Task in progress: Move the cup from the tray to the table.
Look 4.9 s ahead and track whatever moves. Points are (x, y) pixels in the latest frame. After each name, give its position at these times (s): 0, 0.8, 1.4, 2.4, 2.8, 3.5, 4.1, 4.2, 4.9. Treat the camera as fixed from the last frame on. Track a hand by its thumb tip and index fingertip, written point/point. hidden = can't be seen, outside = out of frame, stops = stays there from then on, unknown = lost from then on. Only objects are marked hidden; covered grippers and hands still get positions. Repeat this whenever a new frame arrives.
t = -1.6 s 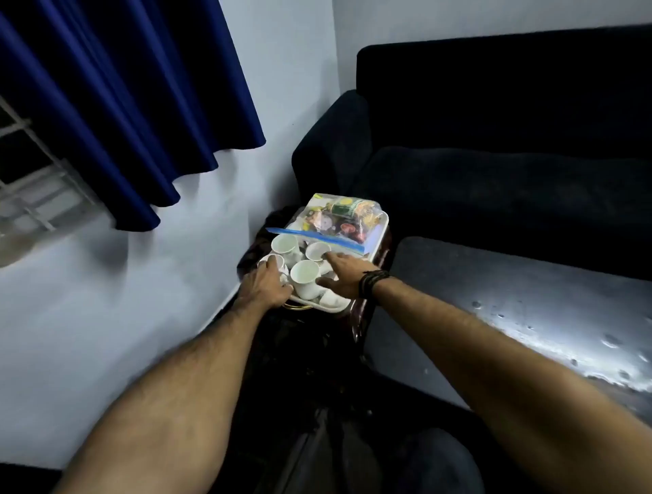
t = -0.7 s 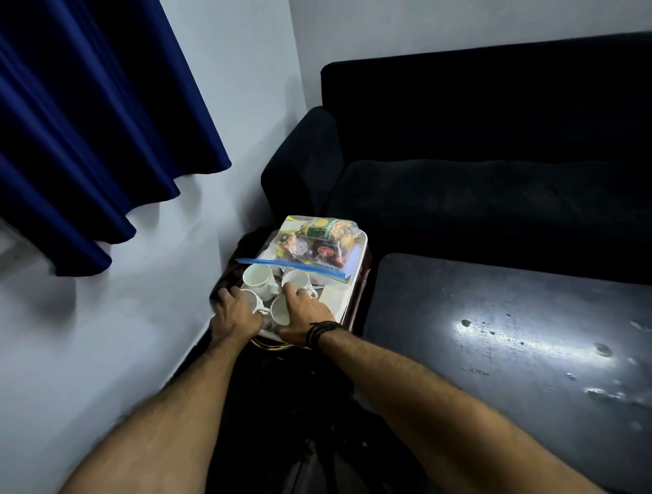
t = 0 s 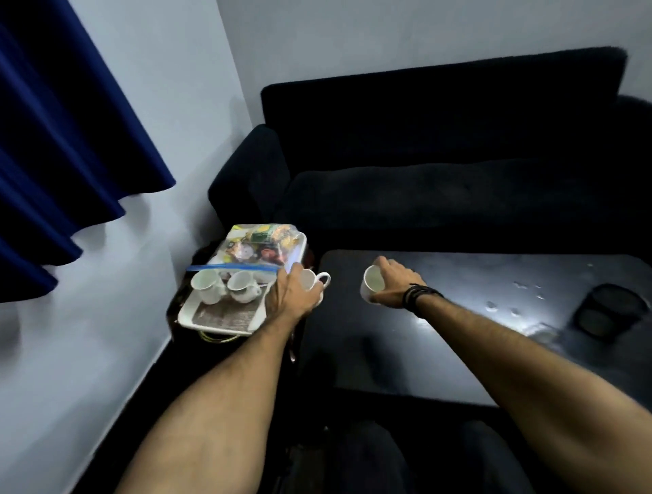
small white patterned cup: (310, 283) (395, 310) (402, 303) stops
large white mug: (373, 283) (436, 314) (439, 304) (443, 308) stops
plain white cup: (209, 285) (209, 285) (209, 285) (209, 285) (209, 285) (210, 278) (214, 290) (214, 285) (363, 254)
small white patterned cup: (243, 286) (243, 286) (243, 286) (243, 286) (243, 286) (236, 283) (243, 286) (252, 279) (452, 230)
left hand: (322, 283)/(302, 273) (412, 314)/(385, 304) (420, 310)/(392, 302) (389, 312)/(359, 293) (272, 293)/(251, 284) (221, 289)/(206, 276) (225, 301)/(200, 280) (230, 293)/(197, 276) (378, 243)/(347, 243)
right hand: (366, 296)/(376, 270) (434, 327)/(437, 297) (434, 315)/(444, 293) (416, 306)/(428, 269) (309, 302)/(311, 279) (225, 290)/(243, 273) (242, 302)/(242, 273) (247, 295)/(249, 265) (449, 242)/(454, 219)

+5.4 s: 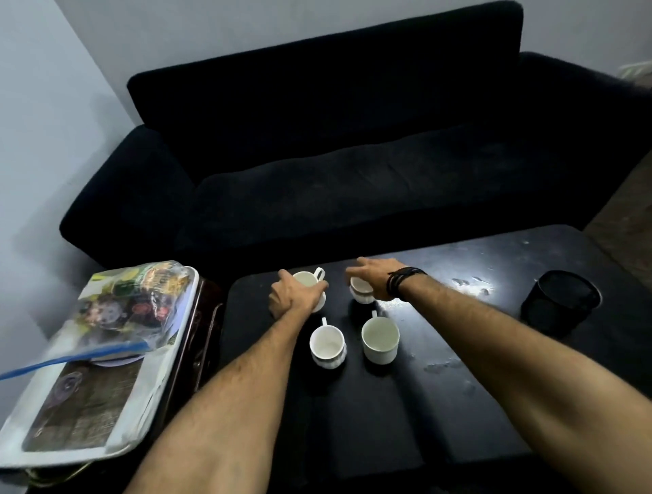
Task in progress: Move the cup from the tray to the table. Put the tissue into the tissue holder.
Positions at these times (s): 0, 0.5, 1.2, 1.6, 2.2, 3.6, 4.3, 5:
plain white cup: (310, 289) (318, 300) stops
folded white tissue: (145, 392) (145, 392) (145, 392) (145, 392) (145, 392) (161, 362) (402, 304) (604, 274)
left hand: (328, 282)/(291, 282) (339, 282)/(300, 285) (340, 291)/(316, 294) (325, 288)/(295, 289) (119, 381)/(100, 374) (153, 374)/(158, 371) (366, 313)/(356, 314) (467, 355)/(451, 338)
right hand: (369, 293)/(349, 279) (359, 284)/(360, 251) (351, 299)/(363, 278) (338, 277)/(367, 257) (168, 387)/(184, 369) (140, 360)/(166, 363) (425, 308)/(435, 294) outside/(627, 255)

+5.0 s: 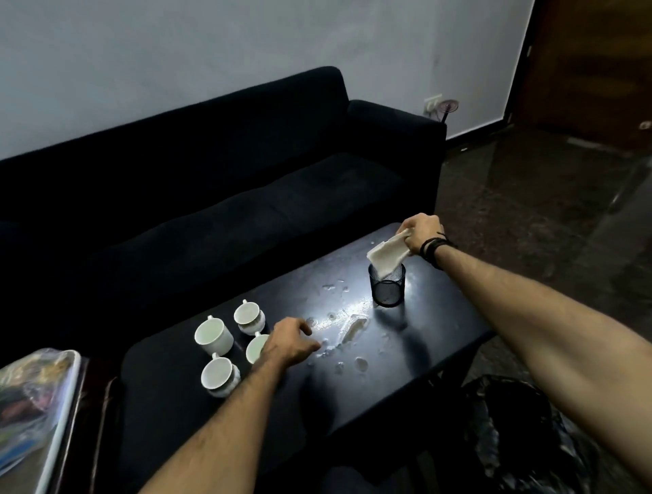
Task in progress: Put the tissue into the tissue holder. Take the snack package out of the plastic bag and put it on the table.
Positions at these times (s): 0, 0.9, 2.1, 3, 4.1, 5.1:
folded white tissue: (389, 254) (384, 264) hidden hidden hidden (378, 276)
clear plastic zip bag: (28, 399) (28, 399) (28, 399) (17, 415) (52, 386) (147, 426)
green snack packet: (11, 382) (11, 382) (11, 382) outside hidden hidden
yellow soya chunks packet: outside outside outside outside (26, 470) (141, 487)
left hand: (319, 340)/(310, 332) (314, 345)/(307, 337) (35, 440)/(9, 417) outside outside outside
right hand: (414, 241)/(398, 238) (395, 263)/(392, 233) (108, 392)/(103, 354) outside/(41, 432) (22, 386)/(22, 397) (148, 432)/(151, 413)

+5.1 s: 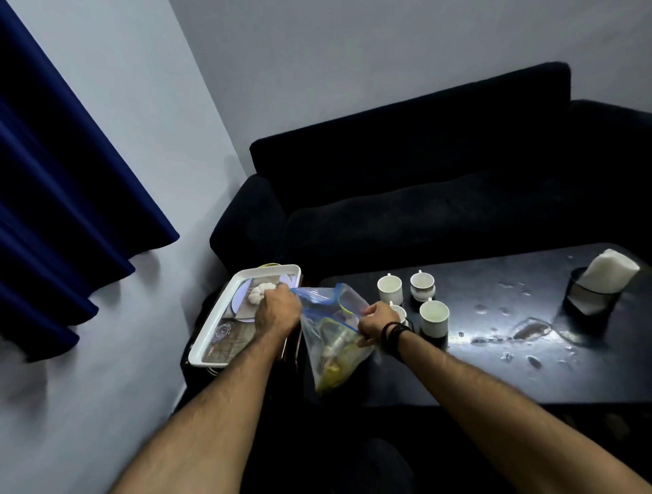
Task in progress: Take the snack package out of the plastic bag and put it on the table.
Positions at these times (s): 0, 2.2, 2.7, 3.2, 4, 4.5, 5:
clear plastic zip bag: (332, 334) hidden (339, 331) (323, 306) (253, 324) stops
green snack packet: hidden hidden (312, 316) (303, 293) (335, 288) (327, 331) (325, 327)
red and orange snack packet: hidden hidden hidden hidden (351, 296) (361, 306) (362, 316)
yellow soya chunks packet: (331, 367) hidden (336, 363) (320, 343) (256, 347) (263, 346) (262, 342)

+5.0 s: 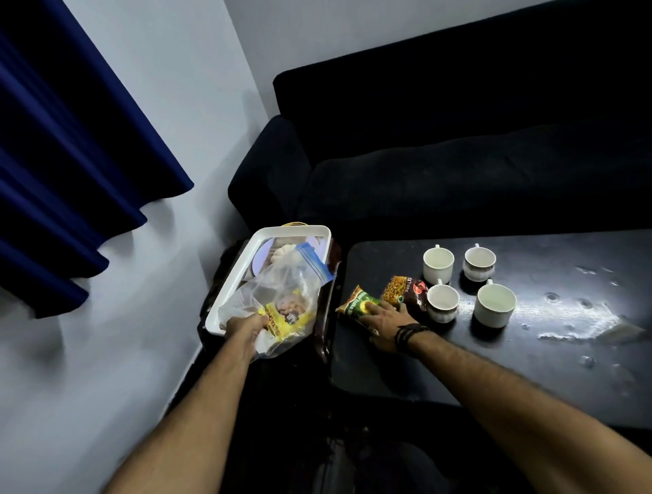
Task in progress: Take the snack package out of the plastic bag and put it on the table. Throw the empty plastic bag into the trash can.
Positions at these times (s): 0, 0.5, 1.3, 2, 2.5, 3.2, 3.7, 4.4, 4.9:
clear plastic zip bag: (280, 299) (296, 261) (310, 264) (285, 265) (367, 264) outside outside outside outside
yellow soya chunks packet: (285, 316) (297, 281) (331, 253) (384, 339) (387, 330) stops
left hand: (272, 324)/(262, 322) (278, 285)/(277, 282) (289, 274)/(286, 276) (270, 276)/(273, 285) (352, 284)/(343, 286) outside outside outside outside
right hand: (373, 337)/(361, 316) (345, 244)/(339, 241) (356, 262)/(356, 249) (408, 338)/(407, 318) (407, 238)/(411, 228) outside outside outside outside

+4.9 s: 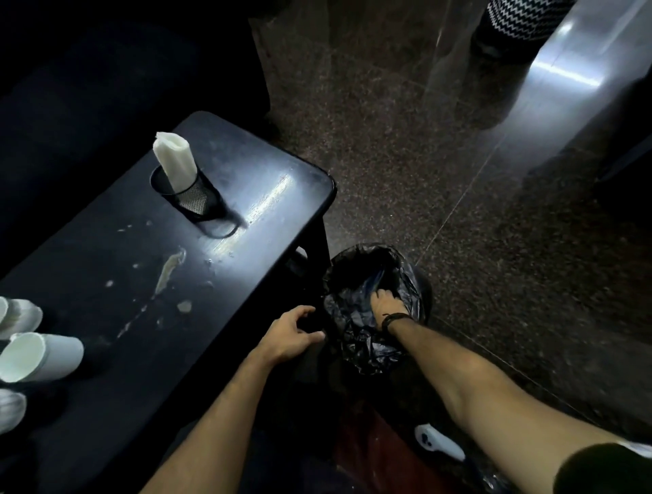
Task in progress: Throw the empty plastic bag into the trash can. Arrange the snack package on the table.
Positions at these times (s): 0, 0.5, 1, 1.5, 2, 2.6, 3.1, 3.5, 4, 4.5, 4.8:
left hand: (323, 335)/(315, 309) (262, 316)/(253, 286) outside outside outside outside outside outside outside outside outside
right hand: (382, 308)/(378, 292) (319, 269)/(304, 247) (1, 437)/outside outside outside outside outside outside outside outside outside

